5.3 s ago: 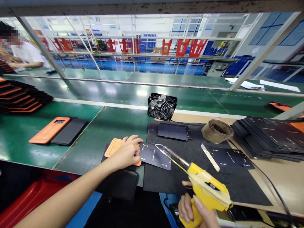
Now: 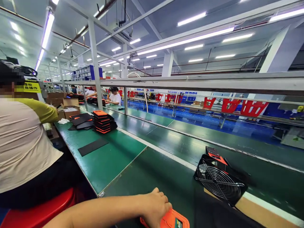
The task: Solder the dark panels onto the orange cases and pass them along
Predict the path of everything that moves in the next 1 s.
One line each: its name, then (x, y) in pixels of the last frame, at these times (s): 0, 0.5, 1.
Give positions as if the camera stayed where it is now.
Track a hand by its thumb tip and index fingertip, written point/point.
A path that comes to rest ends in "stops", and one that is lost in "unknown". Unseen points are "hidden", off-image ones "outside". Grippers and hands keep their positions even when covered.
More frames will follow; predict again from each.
left hand: outside/(170, 212) (166, 218)/(168, 215) outside

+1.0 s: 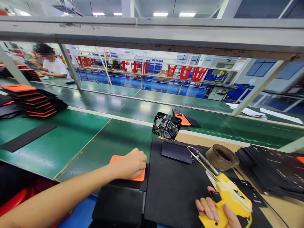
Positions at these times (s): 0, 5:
dark solar panel: (176, 152) (160, 179)

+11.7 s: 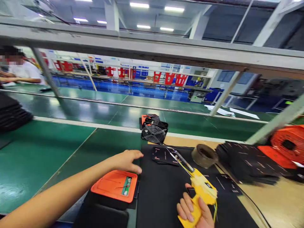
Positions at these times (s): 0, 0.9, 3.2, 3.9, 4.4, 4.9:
yellow soldering gun: (202, 188) (203, 190) hidden hidden outside (184, 226)
orange case with black flap: (115, 185) (115, 185) (110, 182) stops
dark solar panel: (165, 155) (164, 155) (149, 190) stops
left hand: (140, 174)/(144, 157) (153, 161)/(160, 147) (130, 181)/(131, 186) (130, 181)/(130, 186) (133, 180)/(131, 184) (133, 179)/(131, 183)

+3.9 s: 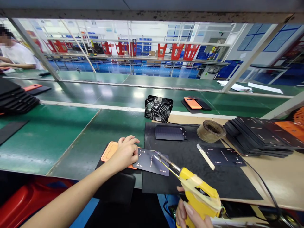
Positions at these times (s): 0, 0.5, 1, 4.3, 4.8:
left hand: (134, 154)/(135, 157) (137, 153)/(135, 156) (137, 152)/(135, 156) (133, 161)/(131, 163) (133, 162)/(132, 164)

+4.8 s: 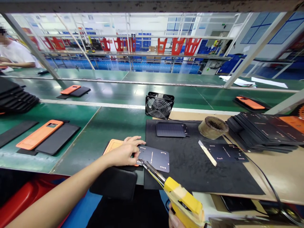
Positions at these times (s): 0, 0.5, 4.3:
orange case with black flap: (117, 150) (118, 150) (148, 93)
left hand: (134, 159)/(133, 161) (135, 158)/(134, 159) (164, 135)/(167, 132)

